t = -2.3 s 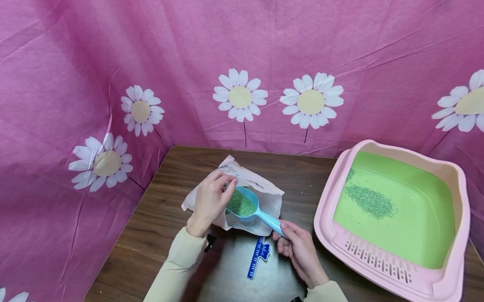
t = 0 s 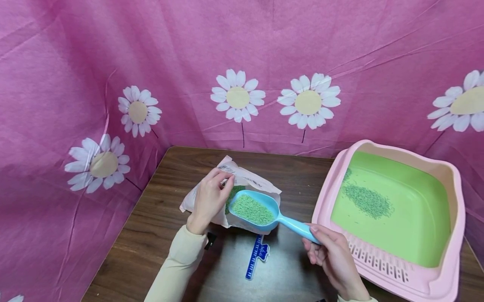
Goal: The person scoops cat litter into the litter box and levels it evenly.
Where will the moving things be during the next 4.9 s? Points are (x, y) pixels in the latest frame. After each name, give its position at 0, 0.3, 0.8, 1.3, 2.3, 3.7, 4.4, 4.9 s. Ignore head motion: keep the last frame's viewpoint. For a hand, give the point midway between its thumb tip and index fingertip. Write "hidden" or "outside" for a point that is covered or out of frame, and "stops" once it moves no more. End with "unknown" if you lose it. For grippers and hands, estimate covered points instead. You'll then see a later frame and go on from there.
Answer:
light blue plastic scoop: (268, 216) (273, 215) (285, 217) (295, 218) (326, 209) (389, 198) (399, 199) (403, 202)
right hand: (314, 231) (323, 232) (339, 234) (353, 236) (392, 237) (452, 247) (463, 250) (466, 254)

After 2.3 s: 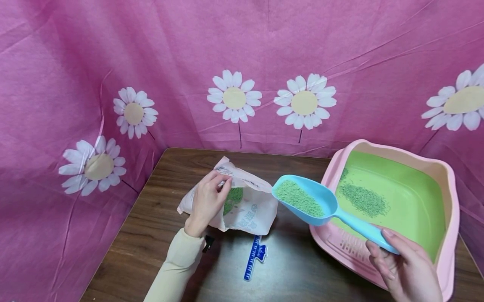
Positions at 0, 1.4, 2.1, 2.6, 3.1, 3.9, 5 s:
light blue plastic scoop: (324, 208) (385, 196) (395, 198) (399, 201) (393, 208) (389, 211) (388, 217)
right hand: (389, 235) (447, 244) (458, 247) (460, 251) (451, 249) (442, 248) (432, 247)

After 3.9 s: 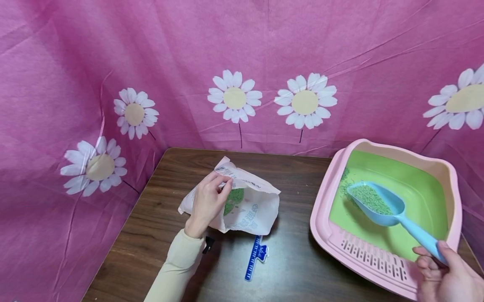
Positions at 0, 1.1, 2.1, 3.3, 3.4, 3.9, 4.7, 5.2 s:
light blue plastic scoop: (390, 211) (389, 217) (386, 219) (395, 222) (396, 222) (402, 224) (411, 226) (415, 226)
right hand: (444, 248) (434, 248) (424, 244) (430, 244) (432, 243) (438, 243) (447, 247) (447, 246)

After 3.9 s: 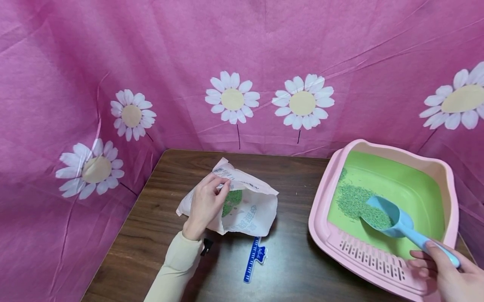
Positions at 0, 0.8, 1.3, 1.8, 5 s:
light blue plastic scoop: (399, 224) (409, 226) (412, 226) (418, 226) (357, 215)
right hand: (435, 243) (444, 246) (444, 245) (449, 246) (426, 251)

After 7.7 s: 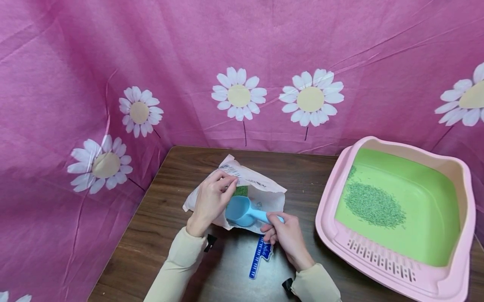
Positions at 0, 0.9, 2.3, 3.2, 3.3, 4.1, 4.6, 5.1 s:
light blue plastic scoop: (250, 213) (243, 210) (241, 210) (244, 205) (244, 206) (247, 206) stops
right hand: (271, 218) (263, 216) (258, 216) (267, 220) (269, 221) (276, 223) (278, 223) (280, 223)

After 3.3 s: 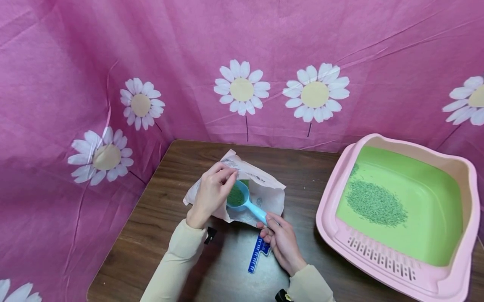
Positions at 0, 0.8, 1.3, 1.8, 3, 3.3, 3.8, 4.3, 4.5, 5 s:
light blue plastic scoop: (245, 201) (248, 202) (251, 202) (251, 202) (254, 204) (257, 204) (259, 205) (261, 206) stops
right hand: (269, 217) (276, 220) (279, 219) (281, 219) (287, 220) (290, 220) (293, 221) (298, 221) (299, 221) (302, 222)

